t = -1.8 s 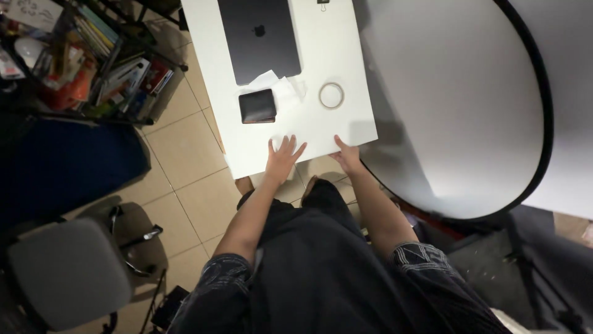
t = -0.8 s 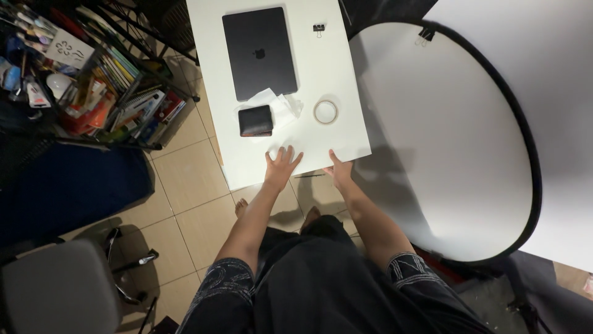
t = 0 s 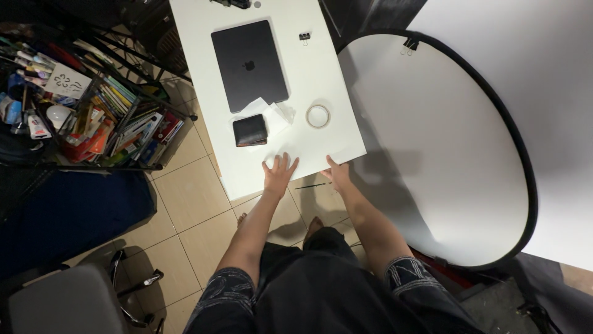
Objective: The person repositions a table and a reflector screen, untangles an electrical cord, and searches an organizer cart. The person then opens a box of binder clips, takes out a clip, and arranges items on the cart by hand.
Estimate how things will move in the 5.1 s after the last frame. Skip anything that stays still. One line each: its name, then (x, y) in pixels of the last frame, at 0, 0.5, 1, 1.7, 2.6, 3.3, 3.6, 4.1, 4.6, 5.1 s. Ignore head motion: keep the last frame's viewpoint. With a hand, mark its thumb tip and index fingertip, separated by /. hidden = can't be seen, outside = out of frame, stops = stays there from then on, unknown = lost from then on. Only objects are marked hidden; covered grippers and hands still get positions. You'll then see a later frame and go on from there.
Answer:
round white reflector with black rim: (437, 148) (437, 148) (437, 148) (437, 148) (437, 148) (436, 141) (431, 131) (404, 119) (402, 112) (397, 99)
left hand: (282, 181)/(297, 158) (305, 172)/(299, 154) outside/(140, 159) (77, 301)/(151, 266) (416, 110)/(418, 107) (397, 103)/(396, 100) (373, 110)/(374, 107) (368, 136)/(367, 132) (378, 147)/(378, 144) (421, 168)/(421, 166)
right hand: (328, 156)/(330, 155) (353, 176)/(352, 173) (278, 298)/(313, 300) outside (490, 157)/(527, 149) (522, 127)/(523, 135) (535, 121)/(544, 114) (471, 123)/(473, 129) (464, 150)/(490, 140) (477, 191)/(498, 187)

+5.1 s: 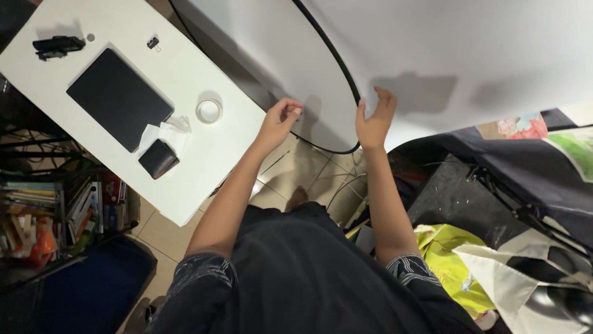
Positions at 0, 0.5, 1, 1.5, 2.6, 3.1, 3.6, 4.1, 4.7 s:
black power cord: (337, 198) (337, 198) (337, 198) (337, 198) (337, 198) (331, 203) (331, 204) (326, 200) (326, 187)
white electrical cable: (354, 172) (354, 172) (354, 172) (354, 172) (354, 172) (354, 172) (315, 191) (317, 184) (332, 179)
left hand: (300, 111)/(302, 108) (327, 130)/(327, 131) (321, 183)/(321, 184) (271, 245)/(273, 240) (270, 245)/(274, 240) (339, 199)/(343, 200) (329, 189)/(333, 187) (325, 182)/(324, 181) (335, 176)/(335, 171)
right hand: (362, 102)/(376, 88) (379, 169)/(392, 162) (340, 251)/(349, 252) (270, 280)/(274, 278) (300, 240)/(305, 238) (317, 215)/(325, 215) (314, 222)/(327, 222) (319, 206)/(320, 206) (317, 199)/(322, 196)

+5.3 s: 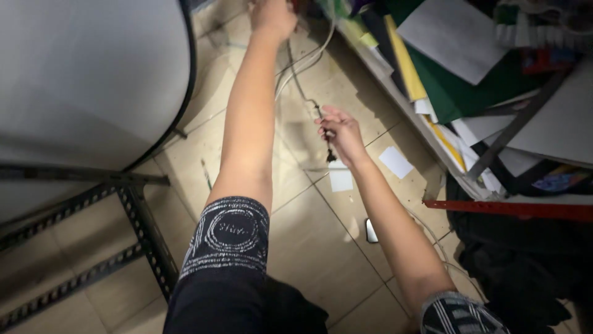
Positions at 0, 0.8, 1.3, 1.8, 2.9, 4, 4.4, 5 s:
black power cord: (306, 97) (316, 108) (352, 84) (296, 92) (311, 84) (312, 84) (323, 148) (310, 109)
white electrical cable: (292, 72) (301, 60) (282, 87) (285, 102) (293, 106) hidden hidden (379, 164)
green paintbrush: (207, 174) (207, 174) (207, 174) (207, 174) (207, 174) (207, 174) (207, 174) (216, 196)
left hand: (286, 12)/(284, 2) (288, 9)/outside (290, 42)/(295, 17) (302, 8)/(311, 19) (273, 70)/(270, 68) unknown
right hand: (326, 121)/(324, 106) (331, 166)/(325, 151) (348, 102)/(349, 94) (312, 106)/(308, 89) (357, 37)/(356, 41) (314, 104)/(324, 74) (299, 87)/(308, 104) (297, 114)/(301, 108)

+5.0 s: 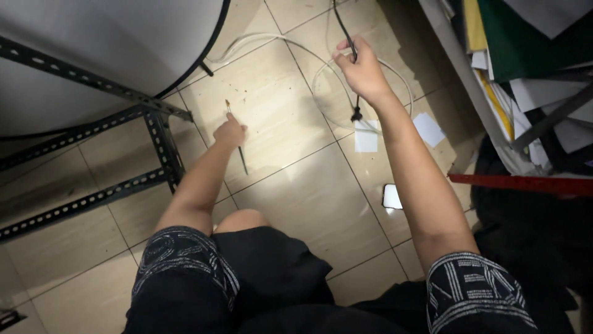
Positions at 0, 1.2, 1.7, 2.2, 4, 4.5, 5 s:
black power cord: (352, 51) (478, 101) (507, 114) (494, 119) (486, 110) outside hidden
green paintbrush: (237, 139) (567, 16) outside outside outside hidden hidden
left hand: (246, 125)/(227, 116) outside outside outside outside outside unknown
right hand: (337, 55)/(342, 50) (500, 20)/(477, 22) (509, 29)/(490, 28) (497, 28)/(478, 33) (513, 17)/(485, 39) outside unknown

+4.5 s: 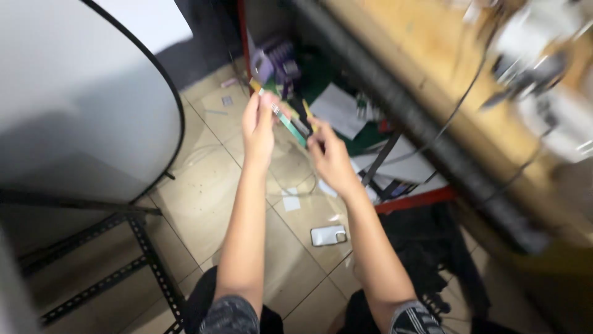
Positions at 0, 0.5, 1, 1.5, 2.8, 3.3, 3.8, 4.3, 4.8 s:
black power cord: (408, 156) hidden outside outside hidden hidden hidden hidden hidden
green paintbrush: (289, 122) (233, 110) outside hidden hidden hidden hidden hidden hidden
left hand: (269, 96)/(281, 100) outside/(197, 30) unknown

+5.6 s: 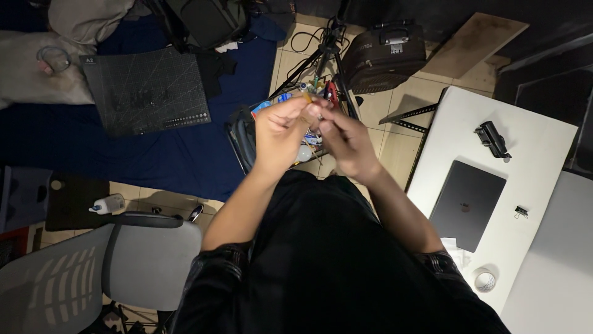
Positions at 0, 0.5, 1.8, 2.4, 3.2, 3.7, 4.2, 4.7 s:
green paintbrush: (320, 113) (303, 95) (351, 110) (326, 108) (331, 83) (309, 98) (288, 106) hidden
left hand: (317, 111)/(327, 108) (275, 70)/(276, 66) (288, 121)/(290, 100) (286, 104)/(281, 100) (285, 106)/(280, 97) (288, 123)/(286, 105) (284, 110)/(285, 103) (282, 107)/(285, 100)
right hand: (323, 125)/(314, 110) (332, 127)/(335, 119) (339, 117)/(337, 117) (319, 113)/(319, 110) (336, 85)/(333, 85) (315, 96)/(312, 97) (291, 98)/(286, 102) (301, 92)/(295, 73)

